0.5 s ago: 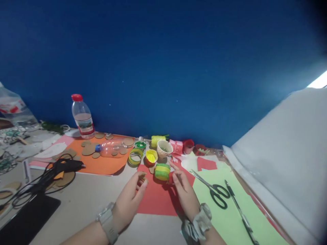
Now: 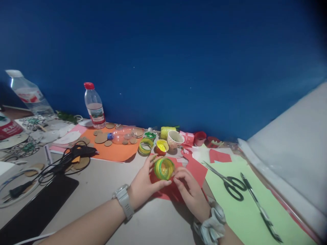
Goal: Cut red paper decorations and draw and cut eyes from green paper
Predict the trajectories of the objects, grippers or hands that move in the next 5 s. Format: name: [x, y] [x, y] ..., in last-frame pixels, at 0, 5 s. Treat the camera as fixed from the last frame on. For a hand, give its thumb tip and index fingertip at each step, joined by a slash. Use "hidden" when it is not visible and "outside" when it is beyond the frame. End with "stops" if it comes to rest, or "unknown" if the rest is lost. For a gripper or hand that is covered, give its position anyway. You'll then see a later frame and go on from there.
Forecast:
left hand: [170, 180]/[159, 154] [173, 180]/[169, 166]
right hand: [176, 178]/[175, 183] [166, 134]/[168, 136]

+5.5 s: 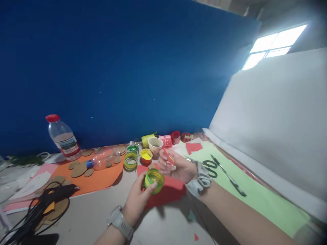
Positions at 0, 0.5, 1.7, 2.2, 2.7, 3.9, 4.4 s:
green and yellow striped cup: [154, 181] [152, 183] [157, 193] [158, 197] stops
red zigzag paper cutout: [169, 159] [181, 177] [176, 174] [165, 173] [164, 176] [163, 179] hidden
left hand: [157, 181]/[155, 173] [149, 178]/[154, 176] [150, 186]/[160, 183] [154, 189]/[166, 190] [153, 188]/[167, 185] [154, 188]/[167, 187] [154, 188]/[168, 182]
right hand: [165, 156]/[167, 160] [181, 175]/[182, 179] [178, 172]/[180, 176] [172, 168]/[165, 173] [169, 169]/[165, 176] [170, 176]/[164, 178] unknown

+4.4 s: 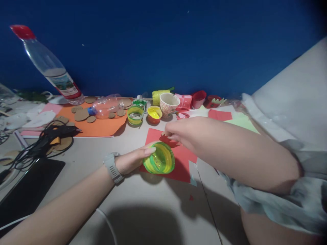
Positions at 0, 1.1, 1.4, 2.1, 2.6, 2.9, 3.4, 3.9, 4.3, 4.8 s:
green and yellow striped cup: [159, 158] [159, 156] [159, 157] [159, 158] [160, 158] [159, 158] [155, 145] [159, 148] [161, 149] [161, 151]
red zigzag paper cutout: hidden [164, 139] [166, 140] [166, 141] [167, 142] [166, 142] [170, 143] [174, 148] [175, 149] [176, 150]
left hand: [155, 148]/[174, 146] [153, 147]/[171, 148] [154, 148]/[172, 149] [154, 148]/[173, 149] [154, 149]/[172, 150] [153, 150]/[170, 145] [168, 159]/[161, 130] [163, 156]/[164, 135] [166, 159]/[165, 138] [168, 161]/[166, 138]

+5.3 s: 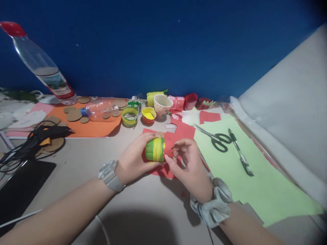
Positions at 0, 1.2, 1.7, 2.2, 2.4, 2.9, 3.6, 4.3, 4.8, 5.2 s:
red zigzag paper cutout: [169, 148] [171, 153] stops
right hand: [168, 156]/[176, 145] [169, 160]/[170, 147] stops

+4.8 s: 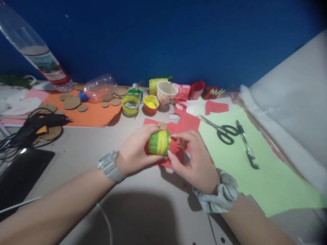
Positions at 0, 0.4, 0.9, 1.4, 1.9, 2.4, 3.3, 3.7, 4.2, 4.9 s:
green and yellow striped cup: [159, 143] [159, 144] [159, 144] [159, 143] [160, 143] [151, 134] [147, 129] [147, 128] [146, 129] [148, 131]
red zigzag paper cutout: [174, 146] [175, 146] [174, 146] [175, 146] [175, 146] [164, 132] [158, 127] [160, 126] [160, 127] [162, 130]
thin red paper strip: hidden hidden hidden hidden hidden hidden hidden [201, 145] [208, 139] hidden
left hand: [167, 156]/[165, 131] [166, 157]/[164, 131] [166, 156]/[165, 132] [167, 156]/[165, 132] [167, 156]/[166, 132] [165, 148]/[155, 121] [160, 139]/[149, 113] [159, 139]/[148, 113] [159, 140]/[149, 115] [160, 142]/[149, 117]
right hand: [172, 152]/[173, 138] [172, 152]/[173, 138] [171, 153]/[173, 138] [171, 153]/[173, 138] [172, 154]/[173, 138] [183, 148]/[192, 128] [193, 136]/[186, 138] [211, 153]/[211, 160] [219, 145]/[221, 152] [168, 121]/[164, 123]

